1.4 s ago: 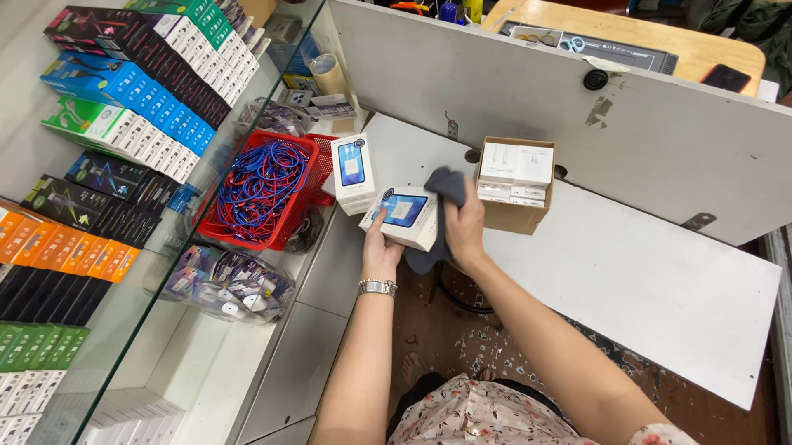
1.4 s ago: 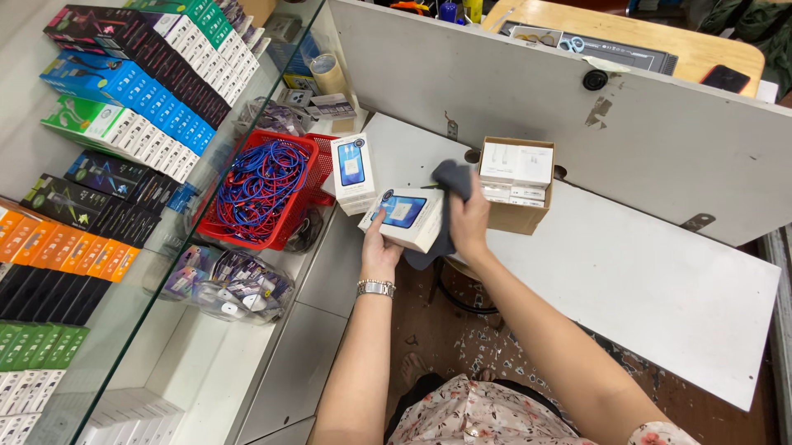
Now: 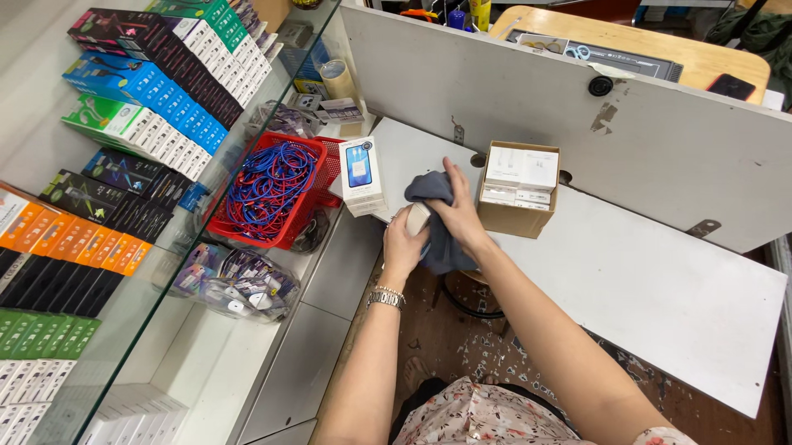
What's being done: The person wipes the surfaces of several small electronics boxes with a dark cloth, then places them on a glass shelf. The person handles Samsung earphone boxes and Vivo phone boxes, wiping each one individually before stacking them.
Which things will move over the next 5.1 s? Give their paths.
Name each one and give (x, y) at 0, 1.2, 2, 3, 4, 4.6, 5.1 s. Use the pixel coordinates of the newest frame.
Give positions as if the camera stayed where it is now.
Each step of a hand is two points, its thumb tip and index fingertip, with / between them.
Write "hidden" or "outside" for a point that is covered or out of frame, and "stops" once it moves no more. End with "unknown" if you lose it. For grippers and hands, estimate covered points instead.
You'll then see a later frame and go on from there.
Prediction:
dark grey cloth: (438, 220) (452, 209) (467, 222) (444, 211) (428, 177) stops
white and blue Vivo boxes: (417, 221) (414, 245) (582, 254) (568, 251) stops
white and blue Vivo boxes: (360, 169) (360, 169) (360, 169) (360, 169) (364, 161) (407, 175) (419, 207)
left hand: (429, 225)/(416, 204) (388, 237)/(390, 229) (547, 275)/(546, 255) (426, 231)/(426, 229) (388, 186)/(341, 165) (378, 172)/(371, 169) (405, 190)/(404, 182)
right hand: (427, 200)/(446, 158) (465, 199)/(486, 174) (586, 267)/(590, 263) (466, 239)/(470, 229) (445, 158)/(448, 158) (417, 175)/(432, 157) (419, 189)/(438, 168)

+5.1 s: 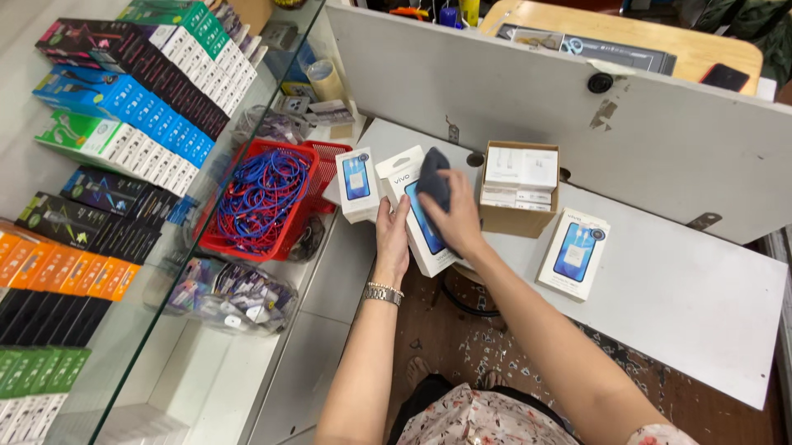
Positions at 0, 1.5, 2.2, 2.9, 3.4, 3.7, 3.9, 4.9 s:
dark grey cloth: (433, 183) (430, 212) (453, 196) (441, 214) (448, 217) (426, 216) (409, 227) (460, 201)
white and blue Vivo boxes: (418, 213) (404, 215) (408, 233) (398, 233) (404, 240) (399, 240) (372, 228) (527, 211)
left hand: (404, 198)/(403, 189) (412, 232)/(403, 207) (407, 234)/(396, 213) (406, 238)/(399, 212) (397, 234)/(391, 213) (385, 220)/(382, 208) (347, 217)/(350, 207) (509, 217)/(496, 202)
right hand: (420, 197)/(438, 174) (423, 197)/(430, 187) (453, 177)/(463, 173) (434, 192)/(445, 180) (439, 193)/(448, 181) (416, 209)/(429, 193) (401, 232)/(418, 206) (553, 221)/(555, 202)

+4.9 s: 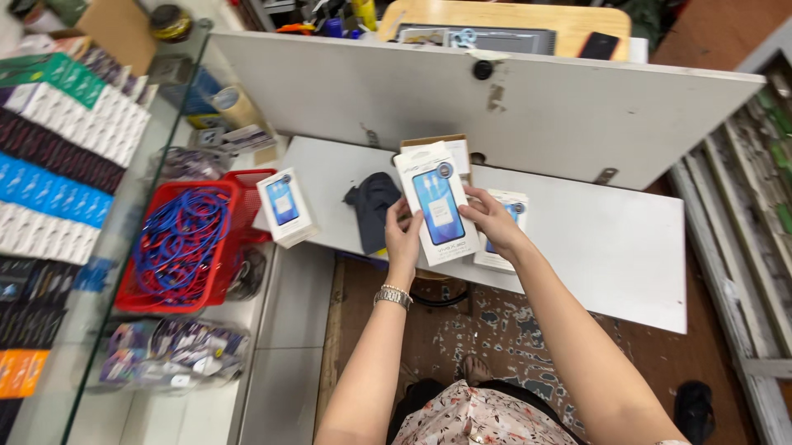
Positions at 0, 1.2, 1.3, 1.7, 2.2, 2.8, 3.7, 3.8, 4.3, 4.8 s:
dark grey cloth: (374, 208) (374, 208) (374, 208) (359, 202) (356, 198) (345, 192) (340, 200) (357, 213) (341, 210) (319, 223)
white and blue Vivo boxes: (437, 204) (498, 227) stops
white and blue Vivo boxes: (283, 203) (283, 203) (283, 203) (283, 203) (277, 200) (324, 178) (325, 231) (327, 235) (327, 254) (311, 259)
left hand: (421, 213)/(408, 200) (431, 211)/(434, 227) (392, 206)/(398, 220) (311, 223)/(271, 226) (311, 224)/(258, 215) (348, 230)/(299, 204) (335, 233)/(320, 219) (330, 233)/(318, 218) (333, 248)/(325, 233) (311, 238)/(299, 228)
right hand: (460, 208)/(461, 189) (452, 195)/(453, 183) (414, 201)/(414, 190) (347, 218)/(353, 194) (367, 206)/(371, 188) (333, 190)/(348, 155) (337, 215)/(338, 193) (354, 193)/(360, 179) (324, 202)/(327, 185) (312, 215)/(318, 192)

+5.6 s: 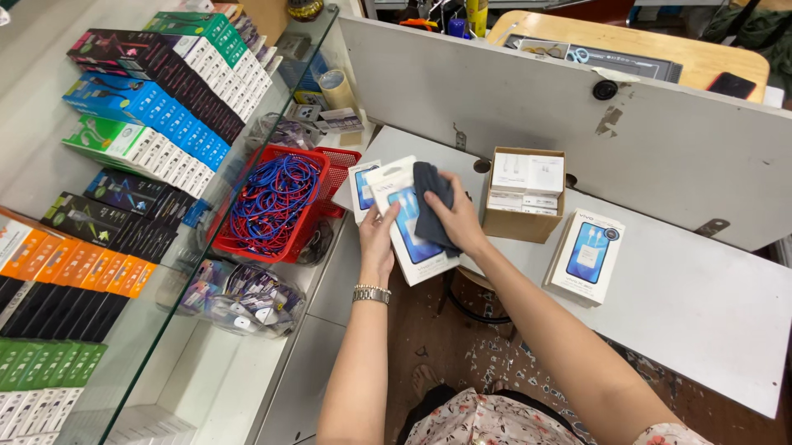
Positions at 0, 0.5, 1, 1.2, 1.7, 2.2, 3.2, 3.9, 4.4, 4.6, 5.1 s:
dark grey cloth: (432, 204) (422, 219) (438, 207) (432, 222) (427, 216) (452, 205) (451, 220) (451, 220) (451, 220) (459, 223) (469, 217)
white and blue Vivo boxes: (410, 222) (390, 221) (390, 220) (378, 194) (405, 233) (389, 233) (598, 240) (603, 248) (593, 247) stops
white and blue Vivo boxes: (365, 189) (365, 189) (365, 189) (365, 189) (365, 189) (365, 189) (365, 189) (365, 189) (365, 189) (365, 189) (379, 196)
left hand: (395, 204)/(393, 192) (371, 220)/(382, 214) (368, 216)/(367, 213) (370, 204)/(369, 198) (367, 206)/(379, 202) (350, 219)/(359, 216) (577, 241)/(569, 227) (574, 240)/(567, 232) (428, 212)/(428, 216) (377, 220)/(368, 223) (366, 219)/(359, 231)
right hand: (426, 197)/(436, 177) (422, 215)/(433, 189) (433, 197)/(441, 174) (394, 233)/(390, 201) (415, 210)/(421, 189) (448, 214)/(464, 174) (622, 238)/(631, 229) (607, 229)/(627, 211) (457, 216)/(463, 196) (426, 218)/(435, 189) (397, 218)/(408, 203)

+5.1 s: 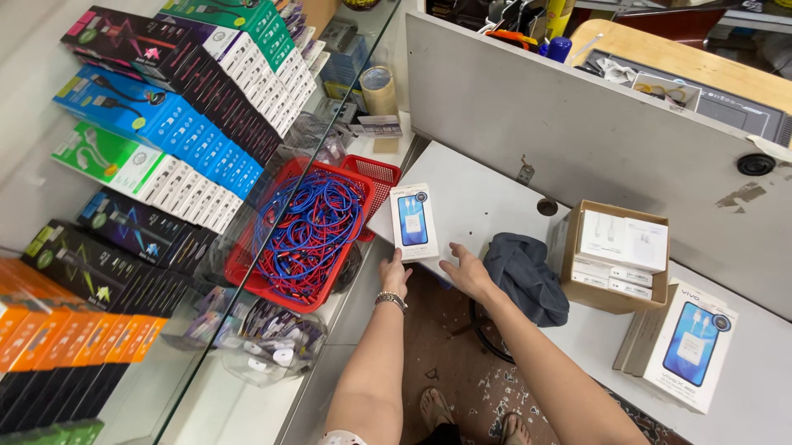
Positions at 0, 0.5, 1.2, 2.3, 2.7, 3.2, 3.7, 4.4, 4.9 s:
dark grey cloth: (525, 274) (525, 274) (511, 266) (526, 291) (543, 317) (525, 297) (514, 278) (521, 253) (531, 257)
white and blue Vivo boxes: (413, 221) (442, 226) (455, 260) (492, 244) (475, 270) (466, 272) (482, 331) (462, 303) (501, 288)
left hand: (397, 249)/(386, 258) (425, 261)/(431, 255) (436, 278)/(432, 258) (470, 281)/(499, 263) (461, 265)/(468, 249) (462, 271)/(471, 263) (498, 323)/(491, 300) (469, 312)/(455, 288) (492, 287)/(477, 271)
right hand: (443, 264)/(454, 244) (470, 239)/(477, 231) (523, 281)/(526, 256) (521, 330)/(523, 297) (565, 346)/(571, 321) (554, 316)/(568, 288) (519, 322)/(511, 295) (532, 283)/(529, 248) (552, 277)/(546, 263)

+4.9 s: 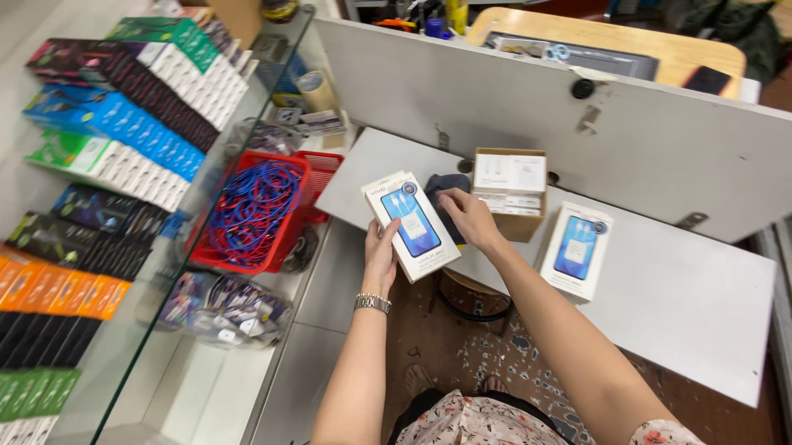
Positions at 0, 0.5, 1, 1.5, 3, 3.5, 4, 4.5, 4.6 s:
white and blue Vivo boxes: (575, 250) (575, 250) (575, 250) (575, 250) (391, 359) (289, 421) (229, 425) (214, 411) (206, 410)
white and blue Vivo boxes: (411, 225) (554, 222) (581, 244) (576, 244) (369, 300) (253, 378) (189, 406) (184, 397) (179, 398)
left hand: (397, 221)/(390, 214) (534, 227)/(526, 211) (561, 242)/(559, 229) (555, 243)/(546, 238) (351, 321)/(357, 325) (238, 407)/(251, 405) (181, 433)/(193, 427) (179, 418)/(190, 414) (175, 420)/(182, 417)
right hand: (442, 203)/(442, 197) (573, 232)/(574, 223) (597, 253)/(598, 247) (593, 256)/(595, 257) (389, 313)/(395, 306) (272, 380)/(283, 367) (210, 396)/(214, 386) (198, 390)/(202, 380) (198, 388)/(200, 376)

